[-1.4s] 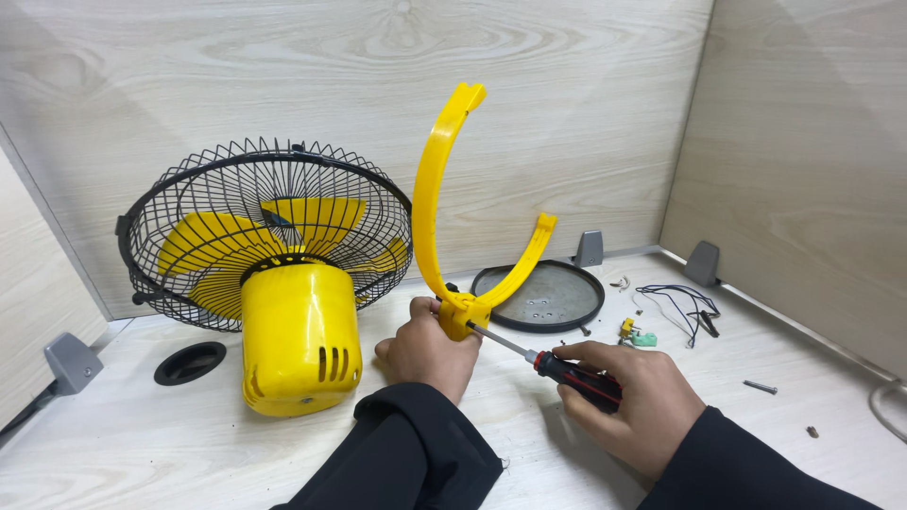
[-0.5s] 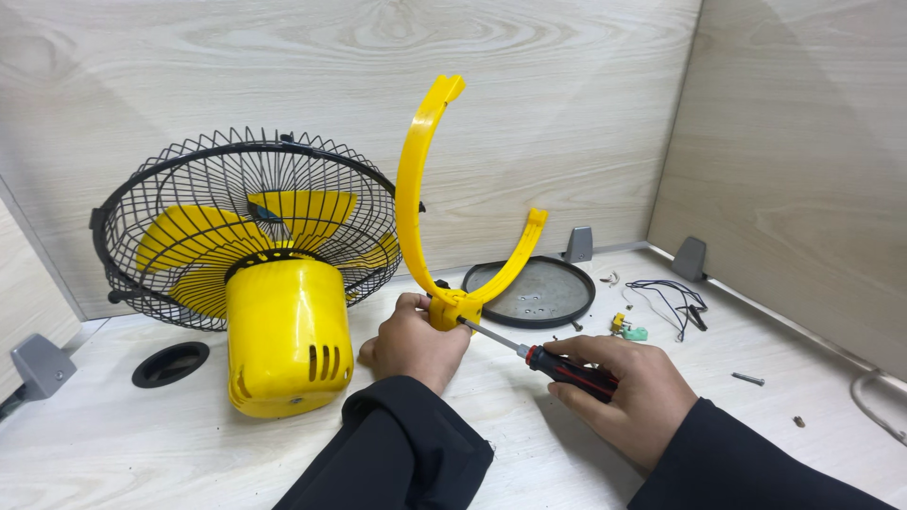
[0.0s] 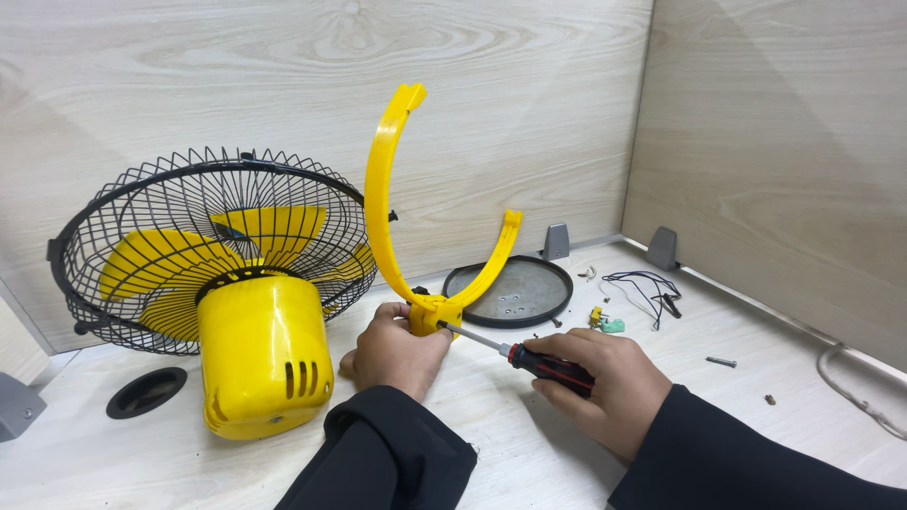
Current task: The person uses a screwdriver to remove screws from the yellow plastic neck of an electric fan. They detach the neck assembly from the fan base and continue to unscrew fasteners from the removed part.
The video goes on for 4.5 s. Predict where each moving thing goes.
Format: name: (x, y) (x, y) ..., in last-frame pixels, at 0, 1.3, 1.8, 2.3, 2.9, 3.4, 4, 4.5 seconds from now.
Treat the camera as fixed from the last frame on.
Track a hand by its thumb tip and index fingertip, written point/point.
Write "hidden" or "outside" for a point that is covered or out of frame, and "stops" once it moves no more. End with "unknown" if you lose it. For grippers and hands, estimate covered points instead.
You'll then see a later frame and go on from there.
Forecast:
red and black screwdriver: (530, 361) (519, 362) (517, 357) (516, 361) (527, 349) (520, 357) (512, 353) (516, 363)
left hand: (453, 330)/(413, 318) (446, 335)/(396, 309) (444, 335)/(407, 314) stops
right hand: (537, 387)/(522, 342) (525, 411)/(527, 366) (530, 348)/(518, 349) (526, 390)/(518, 353) (553, 313)/(547, 333) (537, 339)/(513, 361) (525, 380)/(508, 343) (549, 351)/(527, 366)

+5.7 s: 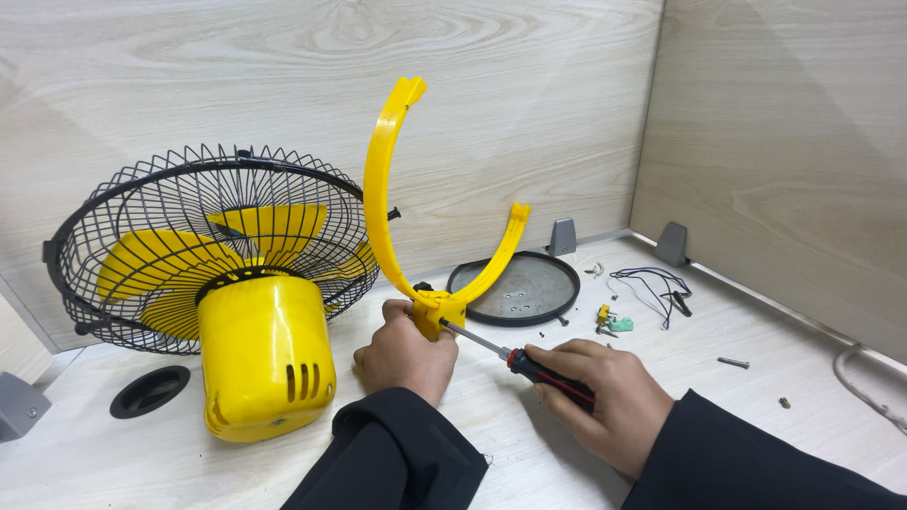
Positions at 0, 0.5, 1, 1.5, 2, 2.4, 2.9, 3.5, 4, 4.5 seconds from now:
right hand: (542, 390)/(527, 345) (551, 349)/(534, 381) (552, 390)/(540, 336) (538, 373)/(534, 366) (558, 394)/(539, 336) (533, 364)/(538, 402) (542, 399)/(541, 357) (527, 375)/(526, 364) (543, 413)/(537, 372) (537, 375)/(526, 369)

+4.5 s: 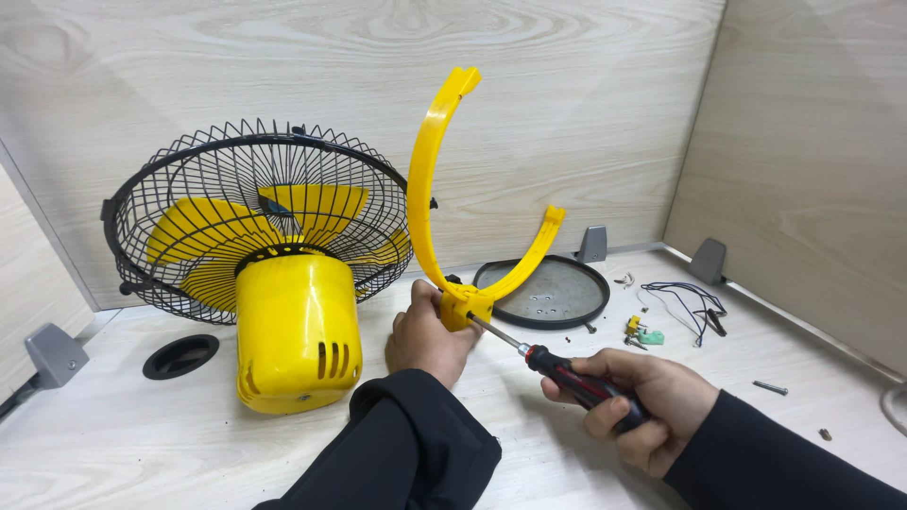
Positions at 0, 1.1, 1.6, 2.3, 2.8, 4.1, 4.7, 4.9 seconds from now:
right hand: (570, 376)/(557, 370) (574, 389)/(567, 402) (552, 396)/(547, 344) (563, 382)/(557, 336) (576, 358)/(561, 375) (590, 398)/(582, 366) (574, 374)/(573, 375) (579, 411)/(577, 359)

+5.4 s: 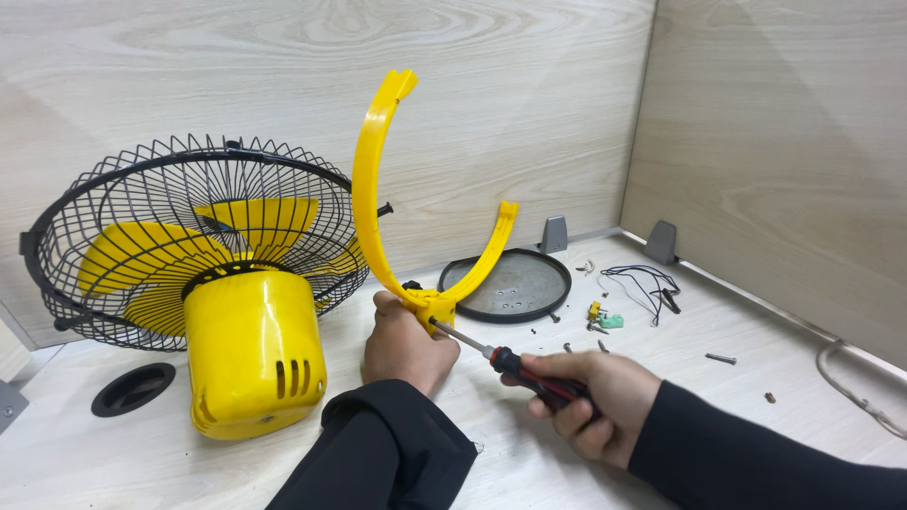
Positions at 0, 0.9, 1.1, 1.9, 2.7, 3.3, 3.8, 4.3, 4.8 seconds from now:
red and black screwdriver: (513, 366) (524, 354) (523, 351) (525, 354) (528, 360) (527, 375) (528, 365) (534, 362) (517, 382)
left hand: (447, 336)/(399, 309) (446, 336)/(399, 308) (443, 334)/(396, 307) (446, 333)/(398, 306) (451, 329)/(406, 303) (453, 322)/(410, 302) (451, 321)/(413, 300) (448, 321)/(418, 270) (452, 319)/(424, 280)
right hand: (534, 358)/(512, 381) (554, 352)/(531, 362) (575, 356)/(564, 356) (560, 369)/(549, 358) (563, 365)/(559, 379) (550, 370)/(543, 389) (543, 379)/(536, 370) (555, 387)/(538, 342) (534, 437)/(535, 383)

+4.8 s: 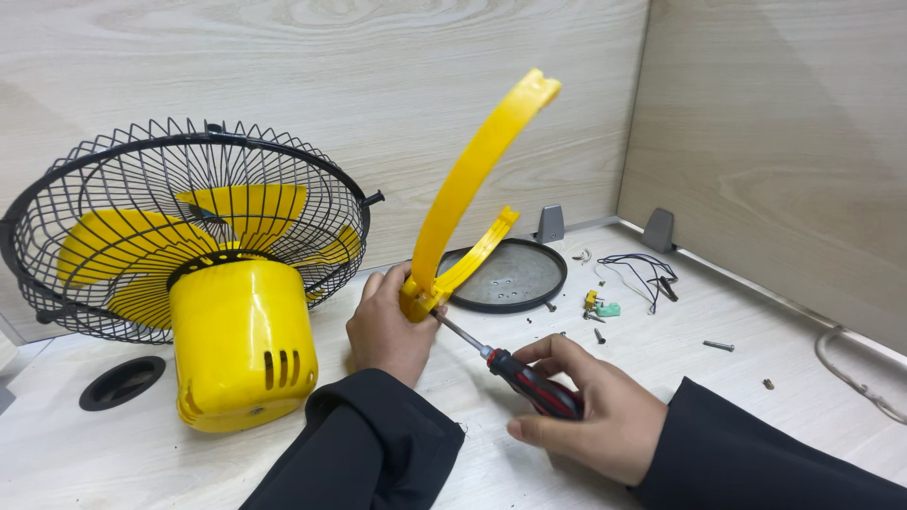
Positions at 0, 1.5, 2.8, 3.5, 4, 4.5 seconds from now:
red and black screwdriver: (512, 371) (527, 349) (531, 339) (522, 340) (527, 320) (526, 342)
left hand: (446, 308)/(417, 270) (450, 308)/(411, 285) stops
right hand: (528, 426)/(530, 372) (540, 375)/(523, 330) (563, 375)/(558, 338) (551, 337)/(543, 345) (545, 347)/(554, 314) (557, 326)/(558, 358)

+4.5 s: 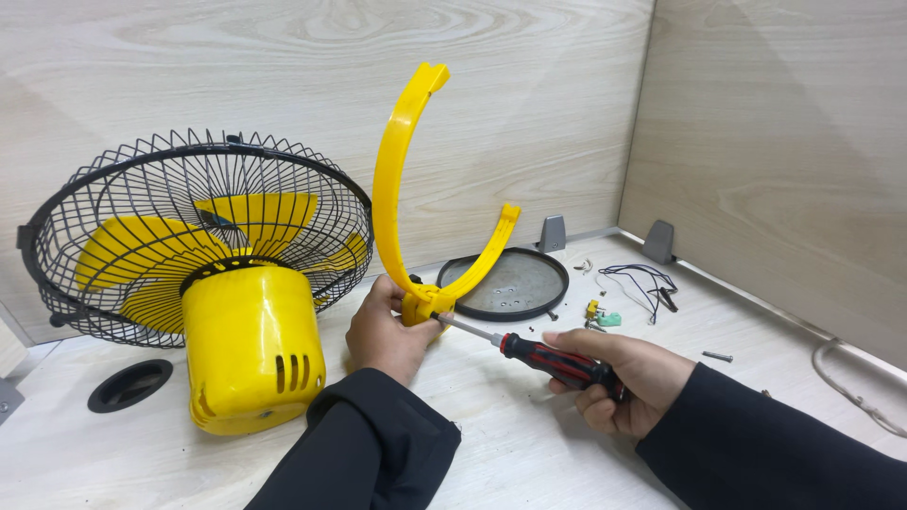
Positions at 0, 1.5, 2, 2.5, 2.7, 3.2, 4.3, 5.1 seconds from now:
red and black screwdriver: (526, 351) (521, 345) (513, 361) (519, 346) (505, 363) (517, 343) (513, 350) (529, 357)
right hand: (557, 335)/(557, 367) (543, 379)/(534, 322) (553, 360)/(549, 402) (541, 379)/(540, 345) (538, 375)/(530, 372) (533, 368)/(544, 342) (547, 333)/(533, 356) (562, 339)/(555, 365)

